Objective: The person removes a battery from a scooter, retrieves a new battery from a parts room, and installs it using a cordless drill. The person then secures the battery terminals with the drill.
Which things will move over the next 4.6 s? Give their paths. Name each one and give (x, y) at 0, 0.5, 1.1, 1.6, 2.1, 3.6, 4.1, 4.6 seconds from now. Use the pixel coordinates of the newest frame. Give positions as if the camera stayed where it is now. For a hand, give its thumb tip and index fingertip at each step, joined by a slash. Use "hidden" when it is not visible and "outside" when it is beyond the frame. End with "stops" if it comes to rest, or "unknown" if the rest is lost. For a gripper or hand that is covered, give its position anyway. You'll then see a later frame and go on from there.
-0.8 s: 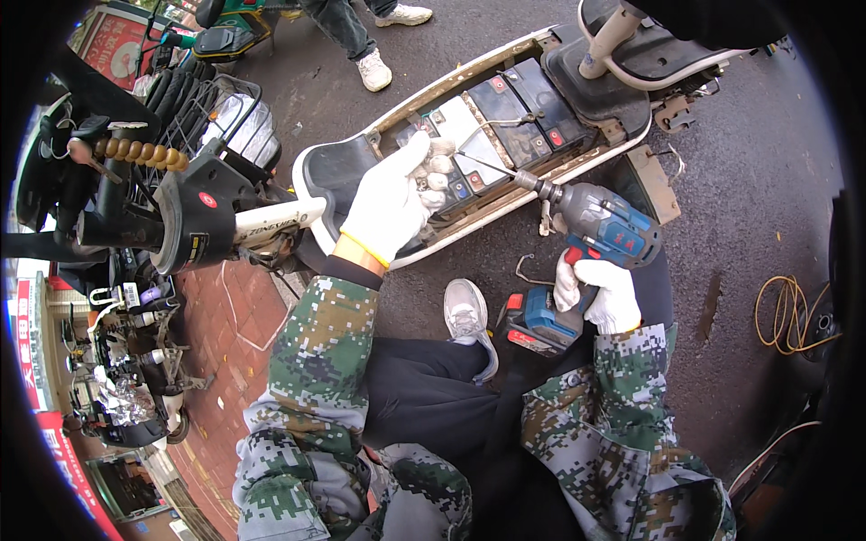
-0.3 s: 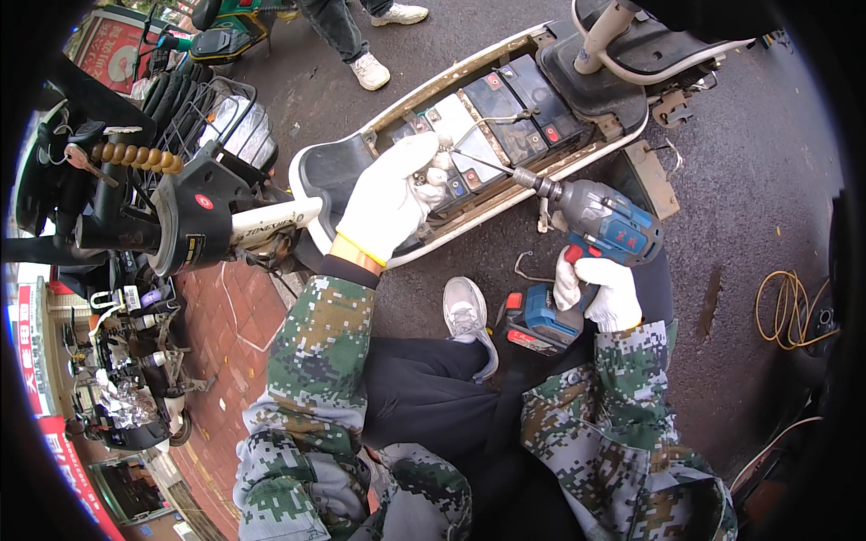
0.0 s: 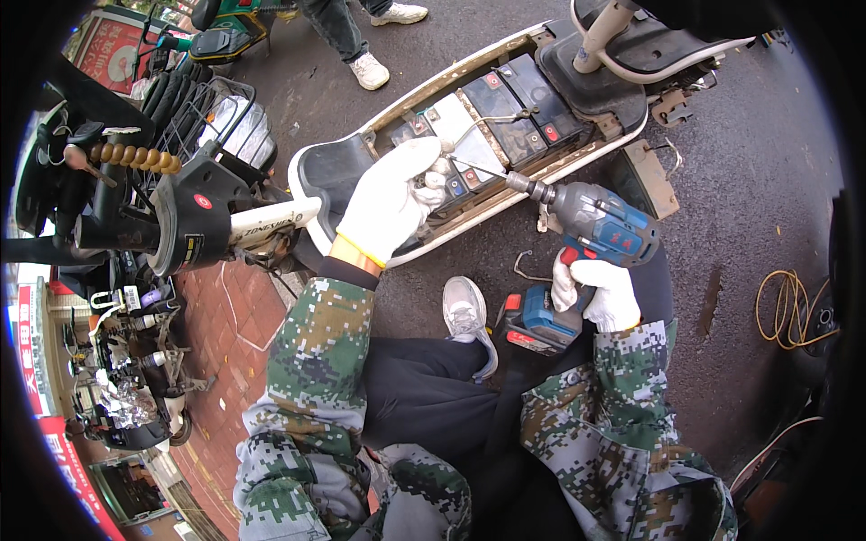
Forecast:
blue cordless drill: (593, 238) (599, 189) (600, 137) (624, 174) (611, 201) (599, 218) (625, 212) (637, 211)
left hand: (425, 146)/(446, 148) (397, 130)/(412, 131) (392, 113)/(399, 136) (432, 105)/(456, 112) (428, 112)/(448, 110) (434, 127)/(455, 130) (401, 93)/(438, 110) (474, 116)/(465, 111)
right hand: (584, 268)/(567, 268) (580, 196)/(575, 199) (578, 148)/(571, 151) (610, 181)/(597, 175) (602, 220)/(573, 200) (583, 242)/(567, 226) (614, 224)/(598, 232) (628, 223)/(614, 220)

